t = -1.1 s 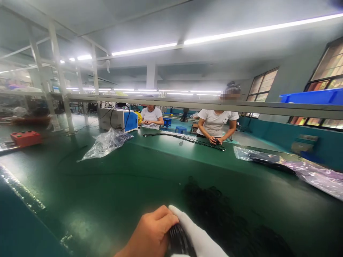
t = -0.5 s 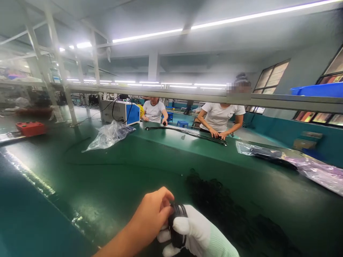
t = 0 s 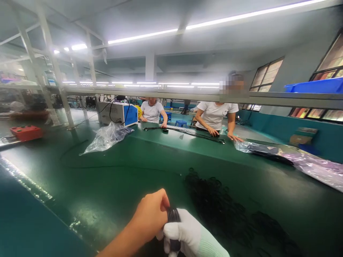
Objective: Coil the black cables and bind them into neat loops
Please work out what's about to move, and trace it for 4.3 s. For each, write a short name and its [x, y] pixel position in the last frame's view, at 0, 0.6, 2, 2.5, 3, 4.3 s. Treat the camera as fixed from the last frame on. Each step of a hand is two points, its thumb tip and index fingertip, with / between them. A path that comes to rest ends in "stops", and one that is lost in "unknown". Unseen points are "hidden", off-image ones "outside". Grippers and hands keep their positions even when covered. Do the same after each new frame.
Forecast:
black cable: [174, 227] [177, 225] [188, 202] [183, 208] [178, 215] [181, 211]
left hand: [169, 213]/[167, 211] [167, 225]/[170, 220] [180, 202]/[173, 206] [172, 229]/[170, 227] [170, 236]/[181, 207] [178, 204]/[183, 194]
right hand: [165, 233]/[159, 234] [174, 216]/[162, 216] [177, 200]/[180, 194] unknown

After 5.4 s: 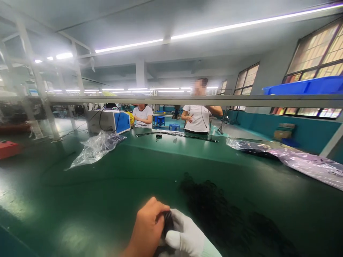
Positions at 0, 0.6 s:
black cable: [168, 226] [189, 201]
left hand: [159, 214]/[170, 211] [149, 180]/[152, 179]
right hand: [170, 232]/[160, 218] [193, 189]/[183, 191]

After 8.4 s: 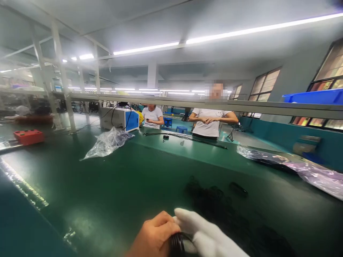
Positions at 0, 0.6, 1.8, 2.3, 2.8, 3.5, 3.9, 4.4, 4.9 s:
black cable: [181, 245] [177, 245] hidden [191, 214] [191, 231] [175, 236] [184, 236] [185, 233] [177, 224]
left hand: [172, 232]/[184, 239] [164, 226]/[172, 216] [187, 199]/[186, 197] [183, 213]/[174, 221] [165, 250]/[166, 250] outside/[179, 229] [165, 237]/[166, 247] [173, 222]/[186, 211] [176, 214]/[175, 208]
right hand: [188, 243]/[180, 215] [174, 239]/[161, 244] unknown

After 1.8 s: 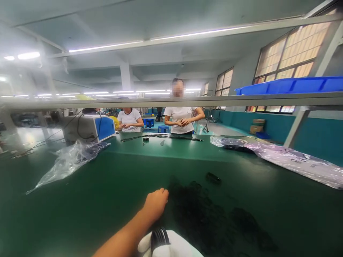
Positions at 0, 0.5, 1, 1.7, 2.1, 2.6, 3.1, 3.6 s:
black cable: hidden [169, 221] [164, 249] [152, 256] [158, 256] [158, 253] [151, 242] [149, 245]
left hand: [168, 202]/[166, 201] [158, 225]/[152, 236] outside outside/[156, 246] outside [143, 245]/[158, 225] [150, 230]/[151, 221] [149, 243]/[147, 251]

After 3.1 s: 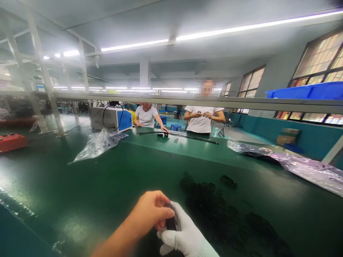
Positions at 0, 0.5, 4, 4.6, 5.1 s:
black cable: [170, 219] [169, 220] hidden [217, 171] [217, 171]
left hand: [169, 210]/[169, 204] [169, 219]/[166, 226] [178, 182]/[182, 180] unknown
right hand: [162, 235]/[160, 212] [166, 239]/[162, 221] unknown

